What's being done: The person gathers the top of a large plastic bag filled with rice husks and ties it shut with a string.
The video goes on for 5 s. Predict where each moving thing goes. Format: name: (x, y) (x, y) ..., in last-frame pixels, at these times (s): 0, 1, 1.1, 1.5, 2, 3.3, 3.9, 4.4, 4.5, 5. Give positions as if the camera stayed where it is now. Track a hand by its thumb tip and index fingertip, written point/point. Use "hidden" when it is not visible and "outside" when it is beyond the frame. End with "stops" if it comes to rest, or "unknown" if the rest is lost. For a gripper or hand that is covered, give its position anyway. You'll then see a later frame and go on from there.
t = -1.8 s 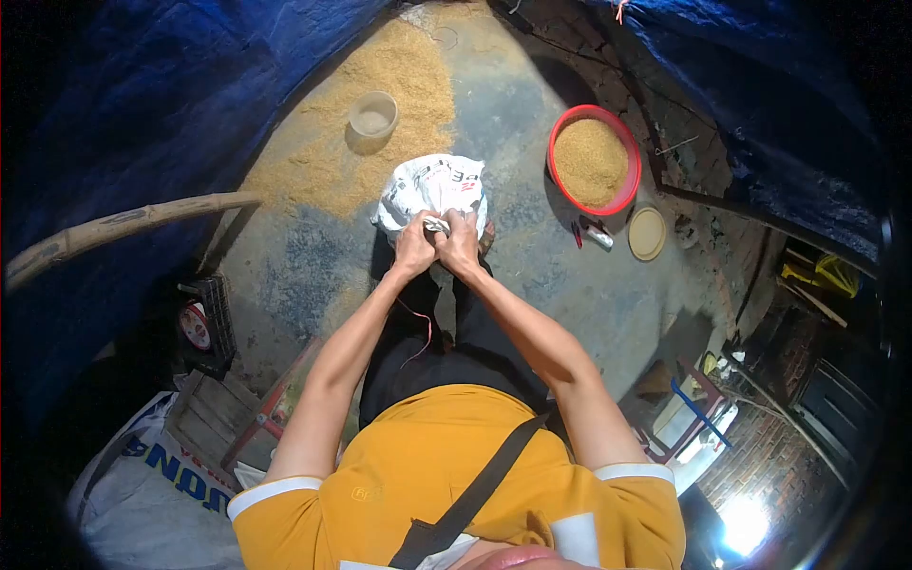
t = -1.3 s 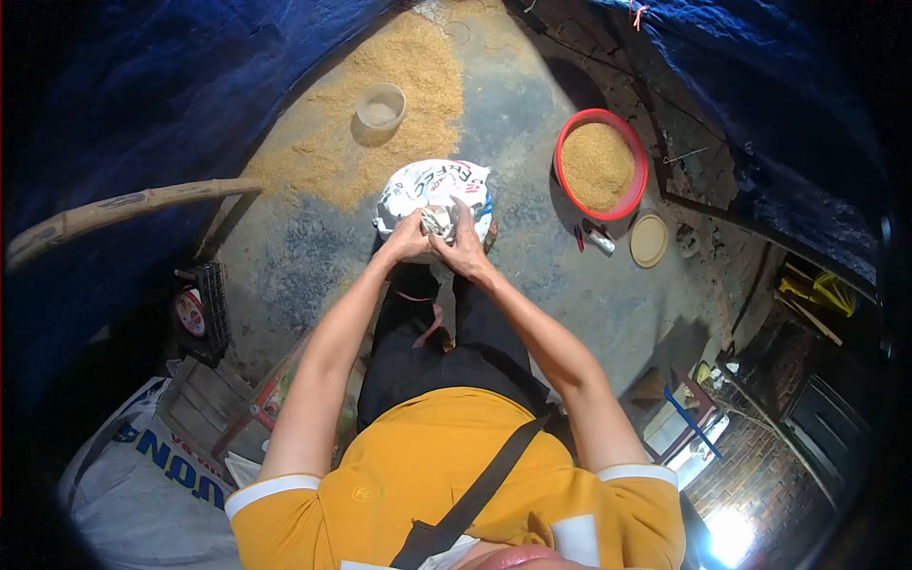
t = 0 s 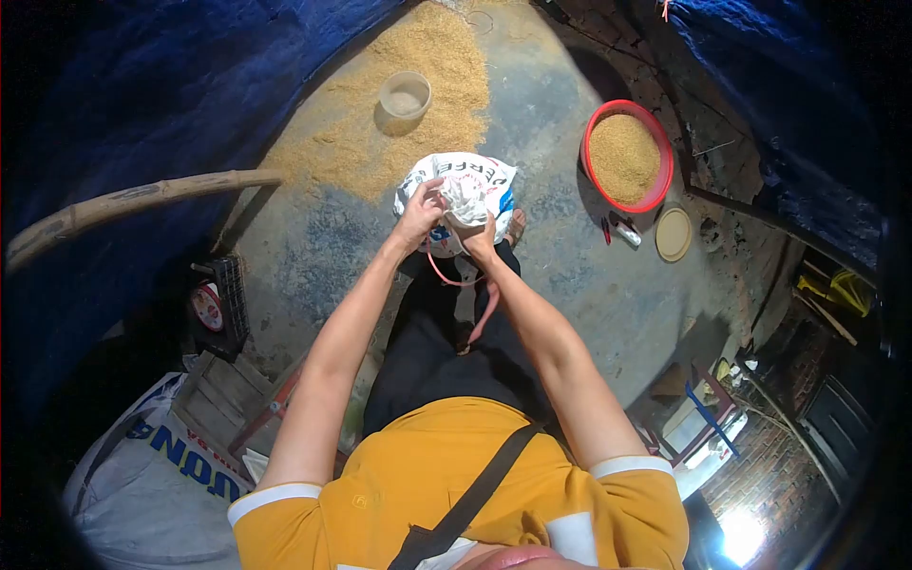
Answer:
white printed plastic sack: (459, 195) (464, 197) (469, 198) (472, 188) (468, 189) (469, 185) (462, 186) (467, 190) (468, 189) (480, 187)
pink plastic string: (465, 282) hidden hidden hidden hidden (408, 273) (459, 301) (524, 236) (531, 225) hidden
left hand: (444, 211)/(444, 184) (440, 178)/(435, 179) (465, 178)/(460, 176) (470, 208)/(467, 208) (441, 211)/(441, 210) (442, 199)/(445, 199) (458, 232)/(460, 240) (501, 222)/(516, 219) (500, 221)/(516, 215) (506, 287)/(502, 291)
right hand: (446, 223)/(461, 204) (468, 236)/(474, 216) (470, 240)/(472, 223) (475, 227)/(472, 209) (473, 227)/(469, 213) (469, 226)/(469, 208) (472, 212)/(490, 191) (477, 216)/(479, 219) (476, 216)/(479, 220) (486, 218)/(489, 216)

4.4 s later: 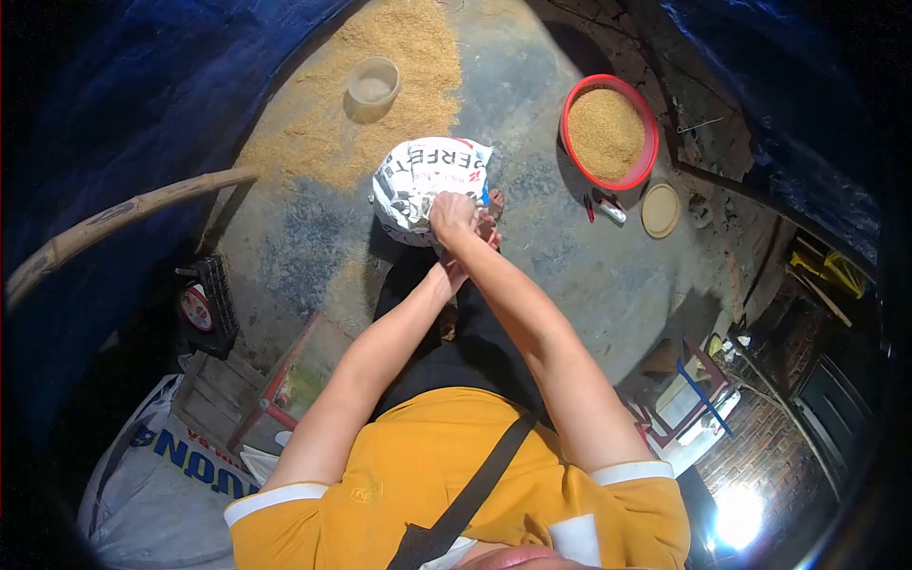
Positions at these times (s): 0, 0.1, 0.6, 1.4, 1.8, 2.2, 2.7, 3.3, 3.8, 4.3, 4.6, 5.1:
white printed plastic sack: (429, 182) (431, 180) (443, 178) (449, 175) (431, 178) (434, 180) (429, 172) (425, 182) (437, 178) stops
pink plastic string: (489, 228) (496, 215) hidden hidden hidden hidden hidden (414, 235) (420, 225) (424, 218) (425, 214) (436, 217)
left hand: (464, 215)/(481, 211) (463, 213)/(480, 205) (467, 286)/(465, 288) (405, 162)/(412, 166) (381, 183)/(384, 194) (419, 169)/(430, 182) (367, 190)/(372, 202) (370, 235)/(380, 260) (447, 234)/(427, 222) (420, 205)/(407, 215) (420, 211)/(422, 219) (394, 194)/(393, 199)
right hand: (440, 209)/(443, 211) (440, 208)/(443, 212) (450, 210)/(454, 207) (453, 220)/(447, 204) (446, 224)/(449, 203) (444, 226)/(445, 199) (431, 185)/(440, 177) (442, 191)/(445, 193) (440, 198)/(452, 200) (441, 207)/(439, 207) (445, 199)/(459, 204) (435, 210)/(442, 218)

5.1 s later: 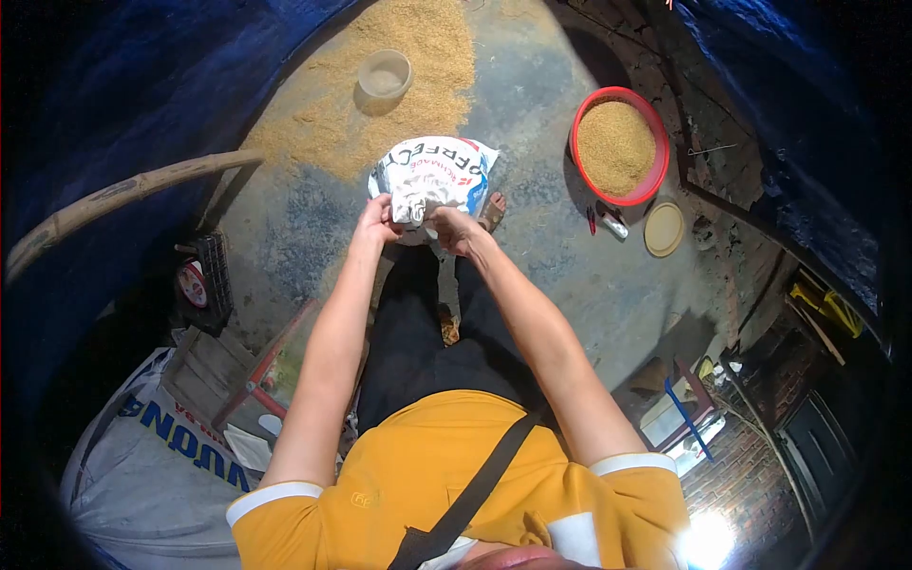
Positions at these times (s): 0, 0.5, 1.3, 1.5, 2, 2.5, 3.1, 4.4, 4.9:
pink plastic string: (430, 222) (440, 225) (409, 249) (404, 260) hidden hidden hidden (425, 212) (430, 218)
left hand: (390, 194)/(389, 200) (394, 180)/(402, 179) (427, 229)/(436, 238) (429, 231)/(441, 245) (440, 228)/(466, 203) (418, 233)/(412, 202) (428, 226)/(423, 219) (427, 221)/(415, 222) (431, 230)/(426, 225)
right hand: (429, 215)/(435, 224) (447, 234)/(459, 234) (434, 223)/(434, 234) (431, 217)/(428, 220) (432, 204)/(430, 216) (428, 213)/(429, 227) (434, 220)/(443, 229) (425, 232)/(427, 234) (436, 225)/(431, 227)

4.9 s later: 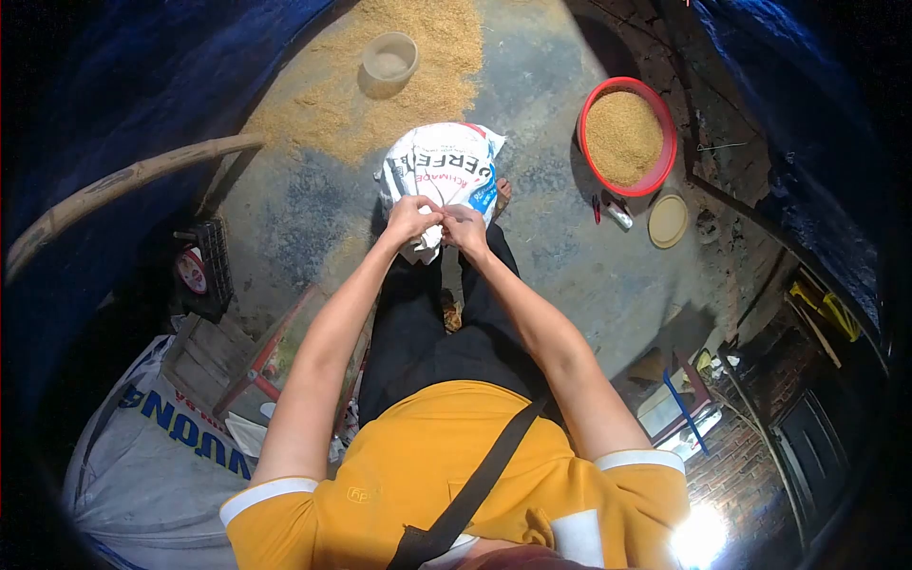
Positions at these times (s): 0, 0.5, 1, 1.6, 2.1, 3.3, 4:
pink plastic string: (439, 205) (449, 201) (441, 207) (447, 210) (448, 209) (446, 228) hidden
left hand: (440, 218)/(435, 213) (436, 216)/(431, 211) (439, 213)/(435, 210) (441, 208)/(440, 209) (445, 209)/(443, 207) (429, 197)/(429, 204) (408, 198)/(418, 199)
right hand: (445, 213)/(440, 215) (459, 200)/(447, 200) (455, 206)/(447, 209) (464, 200)/(448, 205) (459, 210)/(462, 204) (462, 245)/(466, 244) (476, 200)/(470, 210)

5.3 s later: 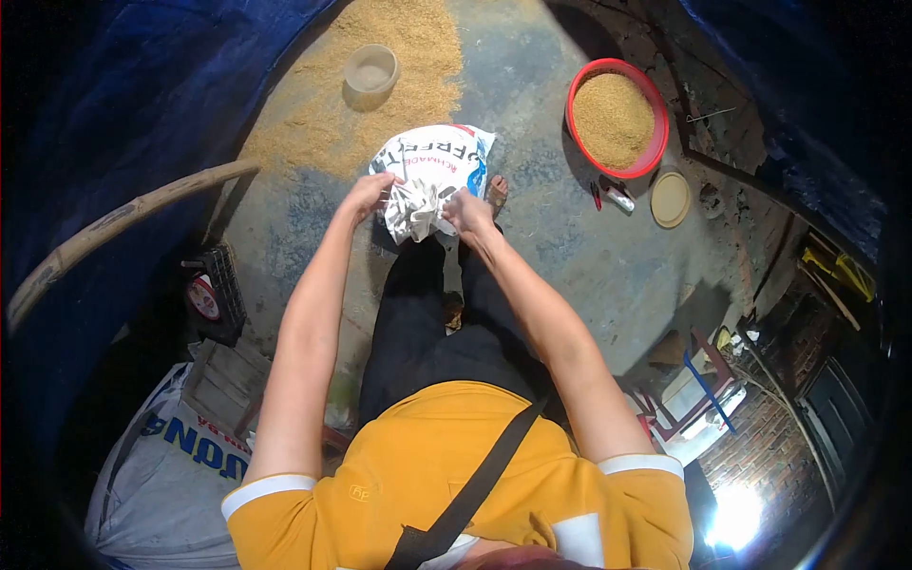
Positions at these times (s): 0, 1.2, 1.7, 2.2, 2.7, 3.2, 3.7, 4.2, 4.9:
pink plastic string: hidden (428, 215) (424, 218) (425, 216) (425, 213) (425, 227) (424, 213) (431, 237) (451, 232)
left hand: (393, 175)/(402, 184) (419, 219)/(420, 217) (420, 219)/(417, 218) (423, 206)/(419, 214) (414, 202)/(416, 208) (398, 194)/(396, 200) (420, 210)/(419, 212) (414, 205)/(409, 208) (411, 206)/(417, 212)
right hand: (459, 189)/(451, 199) (438, 209)/(432, 215) (431, 221)/(438, 216) (426, 212)/(433, 210) (429, 218)/(438, 214) (436, 241)/(436, 237) (432, 238)/(440, 241) (434, 249)/(443, 252) (459, 225)/(454, 229)

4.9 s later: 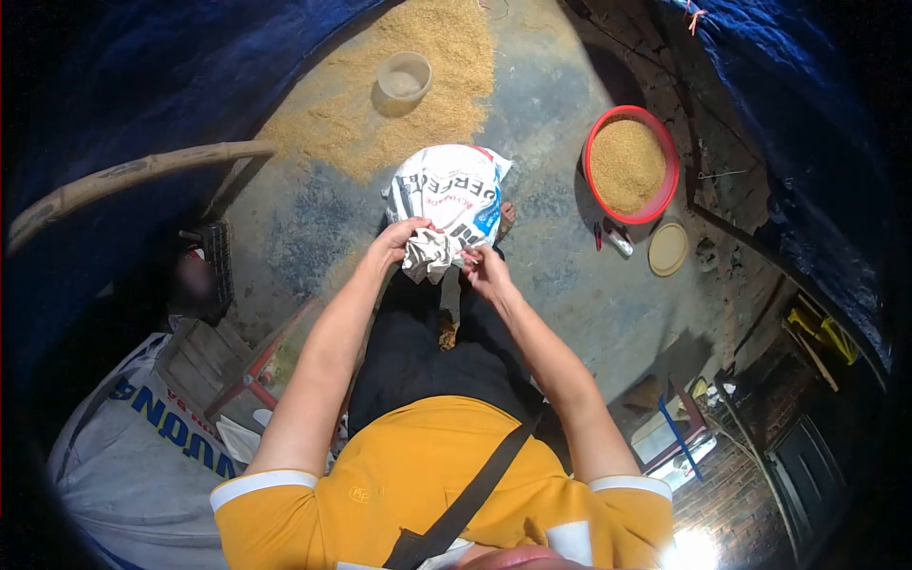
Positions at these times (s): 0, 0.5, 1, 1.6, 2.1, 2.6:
pink plastic string: (465, 252) (459, 237) (458, 230) hidden hidden hidden
left hand: (431, 221)/(435, 228) (426, 219)/(438, 223) (425, 219)/(431, 215) (432, 220)/(441, 226) (452, 247)/(427, 231) (453, 248)/(408, 227)
right hand: (473, 247)/(467, 250) (471, 236)/(461, 232) (464, 227)/(462, 229) (465, 242)/(461, 242) (454, 235)/(435, 253) (443, 234)/(419, 251)

